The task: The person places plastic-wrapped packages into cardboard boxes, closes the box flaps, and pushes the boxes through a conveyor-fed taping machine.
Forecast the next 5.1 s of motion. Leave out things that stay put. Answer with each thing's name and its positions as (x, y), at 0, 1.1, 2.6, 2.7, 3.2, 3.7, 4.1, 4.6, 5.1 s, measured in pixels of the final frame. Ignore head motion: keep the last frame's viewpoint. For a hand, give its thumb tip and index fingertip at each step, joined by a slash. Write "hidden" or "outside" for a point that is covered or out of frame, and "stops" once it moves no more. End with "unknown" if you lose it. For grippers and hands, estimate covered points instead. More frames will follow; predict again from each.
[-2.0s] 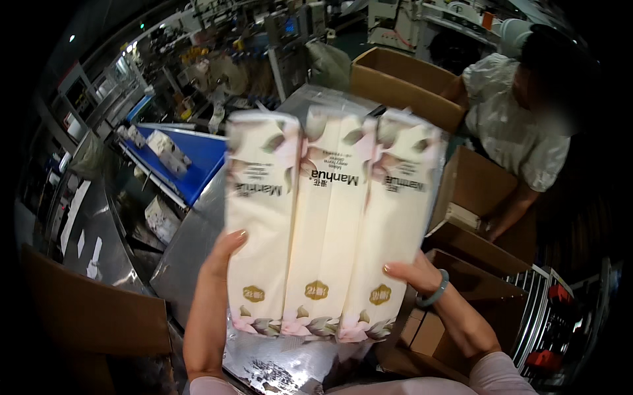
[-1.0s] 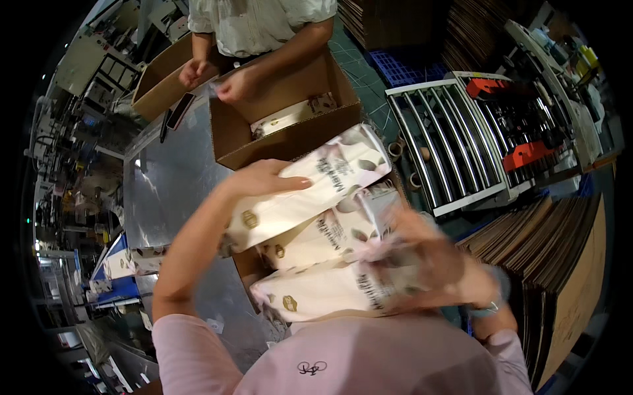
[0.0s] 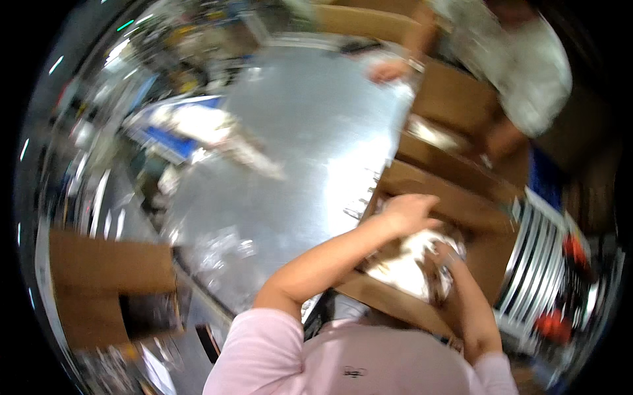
bunch of three floral tissue packs: (410, 262) hidden (403, 274) (403, 274) (403, 274) hidden hidden hidden hidden
floral tissue pack: (242, 148) (327, 195) (332, 189) (332, 190) (344, 199) (526, 256) (429, 329) (408, 291) (412, 293)
floral tissue pack: (188, 120) (205, 136) (300, 195) (298, 195) (300, 202) (418, 175) (462, 266) (427, 257) (425, 263)
floral tissue pack: hidden (133, 137) (211, 153) (224, 174) (247, 202) (262, 123) (488, 205) (423, 225) (440, 229)
left hand: (424, 225)/(421, 199) (214, 112)/(205, 112) (229, 144)/(225, 144) (247, 185)/(243, 179) (246, 201)/(260, 201) (253, 197)/(279, 175) (474, 187)/(458, 183) (435, 276)/(461, 243) (369, 234)/(371, 219)
right hand: (424, 262)/(432, 250) (330, 187)/(338, 170) (328, 193)/(337, 179) (323, 193)/(333, 178) (329, 194)/(332, 193) (412, 334)/(417, 301) (415, 390)/(414, 365) (449, 284)/(484, 260) (473, 280)/(480, 259)

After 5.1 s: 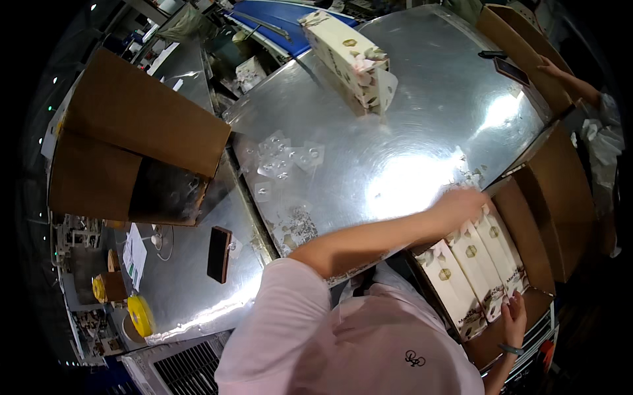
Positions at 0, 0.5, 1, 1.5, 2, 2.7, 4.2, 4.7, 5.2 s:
brown cardboard box: (480, 272) (480, 272) (480, 272) (480, 272) (505, 280) (498, 264) (533, 389) outside outside
clear plastic adhesive hooks: (307, 158) (342, 138) (490, 271) (487, 261) (489, 257) hidden hidden hidden hidden
left hand: (465, 215)/(471, 203) (338, 140)/(337, 138) (489, 244)/(488, 234) (482, 241)/(480, 240) (482, 244)/(474, 240) (492, 252)/(497, 231) (558, 340)/(557, 331) (527, 271)/(520, 276) (480, 313)/(482, 306)
right hand: (503, 307)/(515, 293) (494, 294)/(502, 278) (499, 269)/(496, 269) (497, 270)/(495, 269) (520, 292)/(533, 287) (478, 298)/(493, 283) outside outside outside

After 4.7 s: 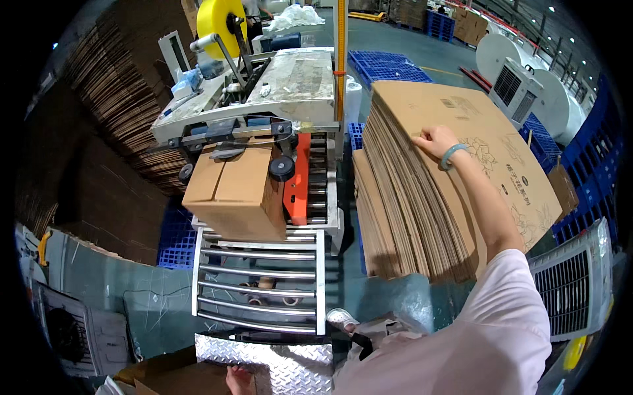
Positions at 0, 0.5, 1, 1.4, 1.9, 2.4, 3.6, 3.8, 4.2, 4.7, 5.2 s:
brown cardboard box: (475, 158) (499, 269) hidden outside outside outside outside outside outside outside outside
left hand: (225, 365)/(235, 367) (297, 393)/(291, 389) unknown
right hand: (416, 139)/(428, 145) (535, 291)/(532, 280) unknown

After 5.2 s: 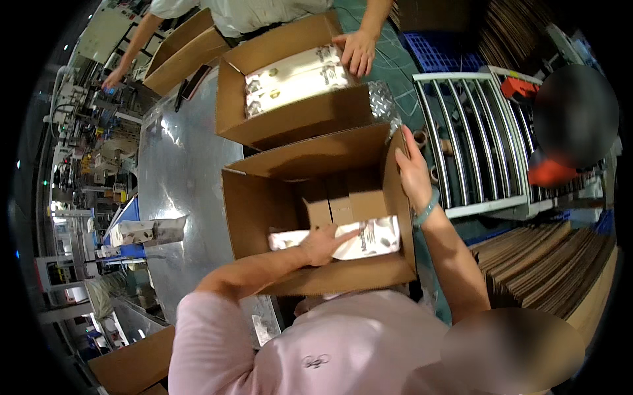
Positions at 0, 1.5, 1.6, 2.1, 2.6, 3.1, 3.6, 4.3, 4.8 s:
brown cardboard box: (321, 212) (340, 197) (338, 199) (352, 193) (318, 208) (322, 212) stops
floral tissue pack: (146, 232) (193, 238) (200, 232) (202, 227) (220, 226) (213, 231) (236, 147) (343, 213) (344, 212)
floral tissue pack: hidden (84, 290) (84, 290) (84, 290) (120, 257) (137, 273) (62, 298) (312, 184) (290, 192)
left hand: (331, 257)/(355, 232) (225, 264)/(203, 245) (212, 235)/(189, 219) (235, 265)/(210, 244) (142, 222)/(135, 223) (172, 254)/(170, 244) (141, 309)/(116, 256) (320, 176)/(319, 167) (238, 165)/(242, 152)
right hand: (398, 152)/(403, 130) (385, 163)/(385, 142) (383, 162)/(382, 141) (394, 156)/(392, 135) (299, 172)/(294, 141) (191, 238)/(209, 234) (204, 306)/(190, 275) (320, 249)/(339, 244) (361, 220)/(364, 212)

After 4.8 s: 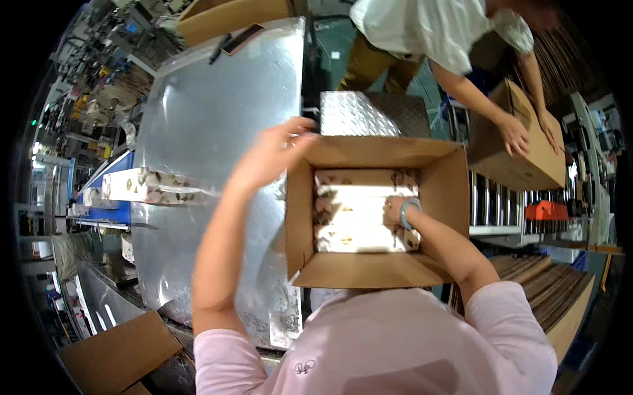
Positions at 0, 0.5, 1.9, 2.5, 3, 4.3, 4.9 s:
floral tissue pack: (148, 186) (130, 222) (445, 110) (389, 231) (376, 252) (365, 250) (365, 250)
floral tissue pack: (97, 197) (97, 197) (158, 124) (398, 177) (385, 207) (369, 219) (416, 214)
floral tissue pack: hidden (114, 228) (114, 228) (114, 228) (114, 228) (148, 225) (355, 217)
left hand: (310, 139)/(309, 126) (219, 218)/(202, 206) (225, 299)/(193, 220) (423, 169)/(396, 151) (404, 197)/(386, 180) (186, 236)/(159, 218) (236, 270)/(239, 251)
right hand: (388, 222)/(390, 214) (284, 174)/(280, 156) (339, 268)/(325, 234) (397, 238)/(362, 240) (415, 233)/(452, 190) (353, 242)/(360, 197) (361, 239)/(361, 192)

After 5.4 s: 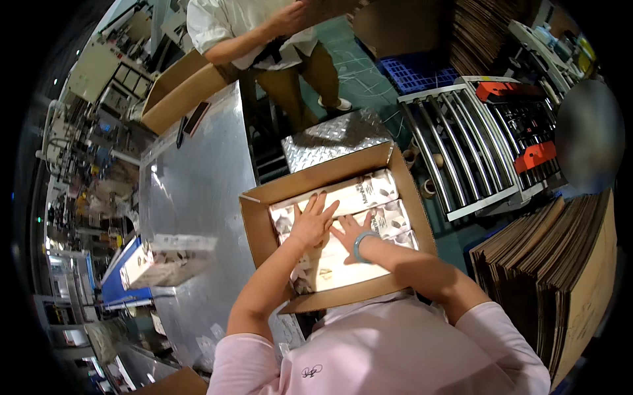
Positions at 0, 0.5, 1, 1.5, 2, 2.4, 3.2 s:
clear plastic adhesive hooks: hidden hidden (219, 340) (222, 339) (225, 328) (236, 297) (346, 218)
left hand: (330, 220)/(336, 204) (219, 321)/(215, 316) (215, 333)/(210, 331) (214, 335)/(212, 335) (209, 323)/(211, 327) (220, 290)/(224, 282) (327, 217)/(327, 217)
right hand: (346, 262)/(335, 226) (318, 230)/(304, 213) (179, 228)/(181, 216) (292, 249)/(283, 240) (278, 283)/(267, 276) (259, 287)/(235, 252) (358, 207)/(361, 208)

